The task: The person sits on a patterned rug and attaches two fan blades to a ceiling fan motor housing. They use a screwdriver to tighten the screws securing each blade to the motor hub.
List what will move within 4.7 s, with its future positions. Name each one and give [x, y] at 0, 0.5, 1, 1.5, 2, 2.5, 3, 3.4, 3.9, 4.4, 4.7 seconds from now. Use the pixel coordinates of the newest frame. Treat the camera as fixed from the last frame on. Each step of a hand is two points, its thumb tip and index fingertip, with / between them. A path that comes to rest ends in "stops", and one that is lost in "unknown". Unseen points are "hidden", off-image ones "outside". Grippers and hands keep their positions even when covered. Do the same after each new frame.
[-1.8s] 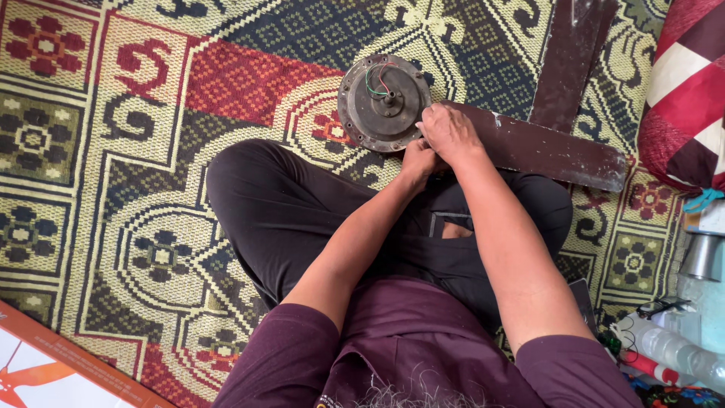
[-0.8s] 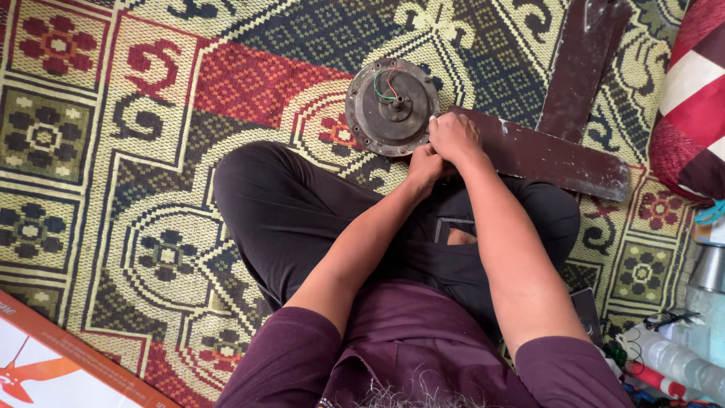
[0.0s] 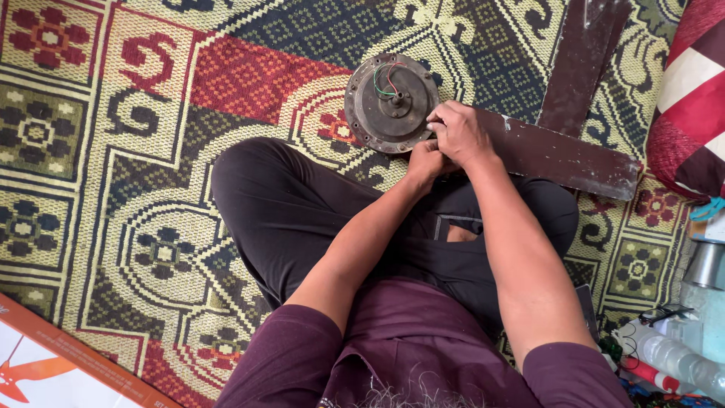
brown fan blade: [544, 154] [543, 153] [527, 150] [536, 157] [541, 159] [534, 159] [518, 155] [522, 161] [517, 155] stops
blue-handled screwdriver: hidden hidden hidden hidden hidden hidden hidden [433, 190] [433, 190] [454, 191] [459, 170]
left hand: [409, 119]/[412, 123] [408, 121]/[401, 120] [412, 120]/[408, 123] [409, 124]/[417, 128] [415, 120]/[413, 120] [433, 123]/[425, 114] [415, 124]/[426, 135] [423, 122]/[429, 121] [403, 125]/[422, 123] [418, 140]/[428, 128] [434, 118]/[473, 126]
right hand: [490, 72]/[508, 60] [460, 79]/[490, 72] [465, 75]/[491, 68] [456, 83]/[484, 69] [464, 82]/[496, 77] [444, 84]/[484, 78] [461, 97]/[488, 93] [486, 149]/[509, 147] [546, 178]/[555, 177] [519, 149]/[563, 155] [489, 128]/[543, 135]

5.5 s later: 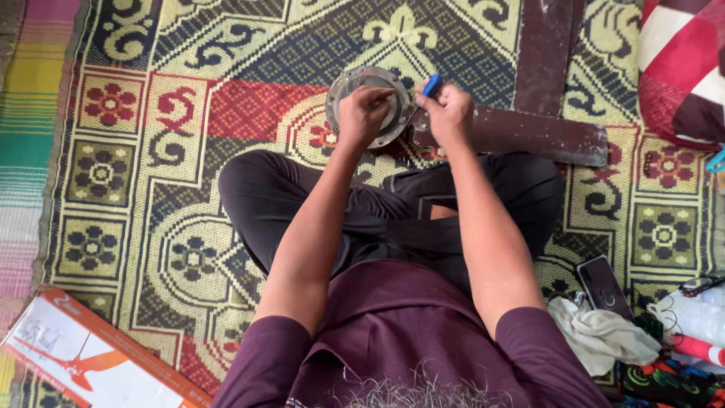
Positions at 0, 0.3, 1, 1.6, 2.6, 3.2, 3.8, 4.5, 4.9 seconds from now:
blue-handled screwdriver: [426, 93] [423, 78] [416, 82] hidden hidden hidden [419, 97] hidden hidden
left hand: [349, 63]/[345, 56] [343, 46]/[347, 38] [353, 37]/[348, 27] [348, 58]/[359, 51] [360, 57]/[359, 46] [361, 68]/[353, 55] [368, 61]/[374, 54] [362, 76]/[379, 68] [374, 61]/[373, 51]
right hand: [429, 62]/[451, 53] [454, 45]/[459, 38] [432, 51]/[443, 42] [436, 67]/[447, 56] [433, 64]/[444, 51] [462, 61]/[459, 39] [449, 64]/[459, 55] [443, 67]/[455, 59] [445, 80]/[451, 65]

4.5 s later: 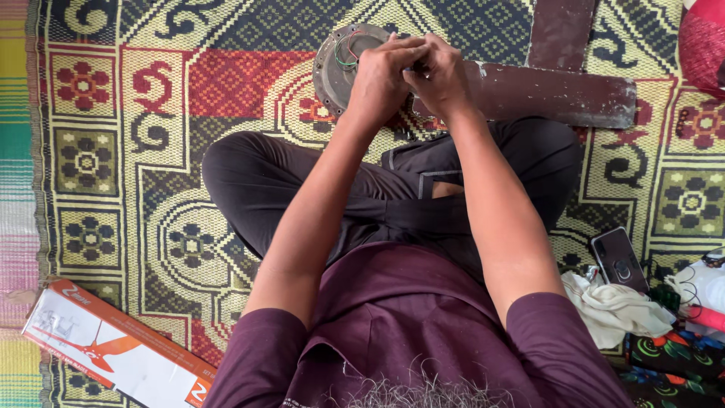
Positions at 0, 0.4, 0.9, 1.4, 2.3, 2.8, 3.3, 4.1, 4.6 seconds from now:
blue-handled screwdriver: hidden hidden hidden hidden [431, 59] [425, 44] [419, 39] [426, 38] [425, 39]
left hand: [343, 32]/[360, 24] [359, 8]/outside [370, 4]/outside [361, 8]/outside [335, 31]/[347, 21] [373, 74]/[350, 61] [353, 69]/[336, 64] [340, 69]/[332, 69] [333, 72]/[331, 69]
right hand: [445, 8]/outside [448, 23]/[454, 4] [446, 10]/outside [443, 24]/[450, 6] [438, 21]/[462, 3] [418, 9]/outside stops

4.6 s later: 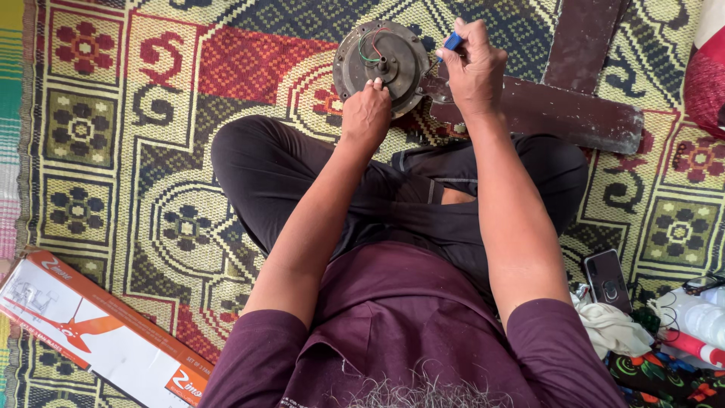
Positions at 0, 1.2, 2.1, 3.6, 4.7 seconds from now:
left hand: [352, 66]/[353, 63] outside outside outside [388, 1]/outside
right hand: [446, 19]/outside [484, 8]/[498, 2] [485, 9]/outside [491, 7]/outside outside

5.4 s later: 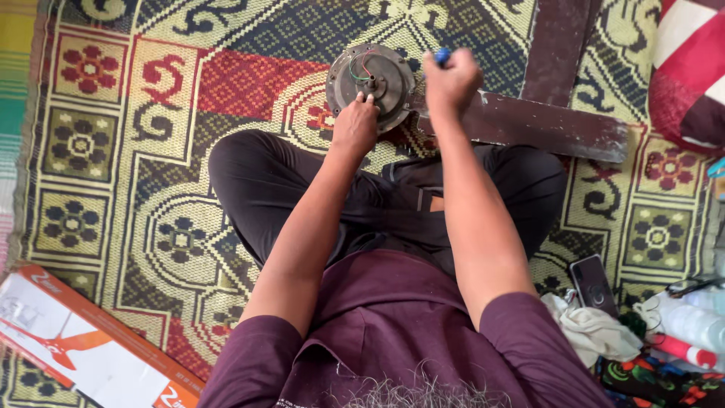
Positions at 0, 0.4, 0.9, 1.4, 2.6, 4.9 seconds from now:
left hand: [341, 77]/[347, 78] [360, 71]/[344, 69] [352, 71]/[342, 63] [360, 74]/[349, 64] [361, 77]/[354, 66] [377, 16]/[394, 7]
right hand: [456, 23]/[469, 12] [461, 27]/[477, 10] [444, 44]/[458, 29] [443, 51]/[457, 33] [436, 59]/[458, 38] [481, 45]/[492, 31]

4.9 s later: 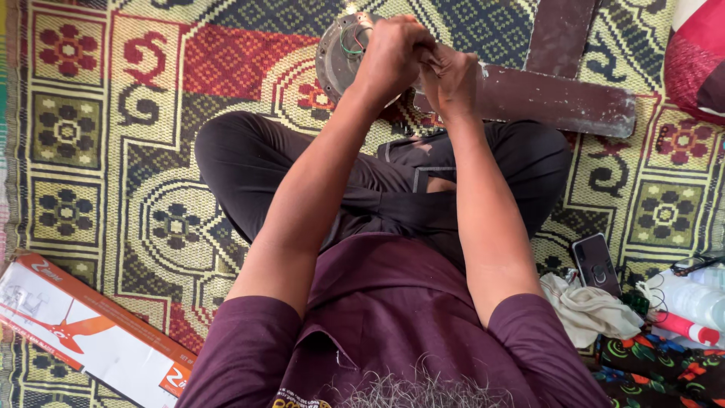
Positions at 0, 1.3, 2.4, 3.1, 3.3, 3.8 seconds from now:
round metal fan motor housing: [359, 62] [361, 69] [363, 84] [371, 78] [374, 75] [384, 84]
brown fan blade: [528, 100] [527, 86] [506, 20] outside outside outside
blue-handled screwdriver: hidden [449, 122] [401, 92] [359, 125] [372, 125] [385, 121]
left hand: outside [360, 73]/[348, 67] [292, 52]/[297, 41] [311, 91]/[322, 91] [319, 69]/[318, 67] [343, 69]/[332, 60]
right hand: [481, 19]/[492, 3] [440, 85]/[460, 74] [407, 66]/[431, 56] [371, 80]/[403, 66] [382, 79]/[413, 69] [401, 70]/[434, 55]

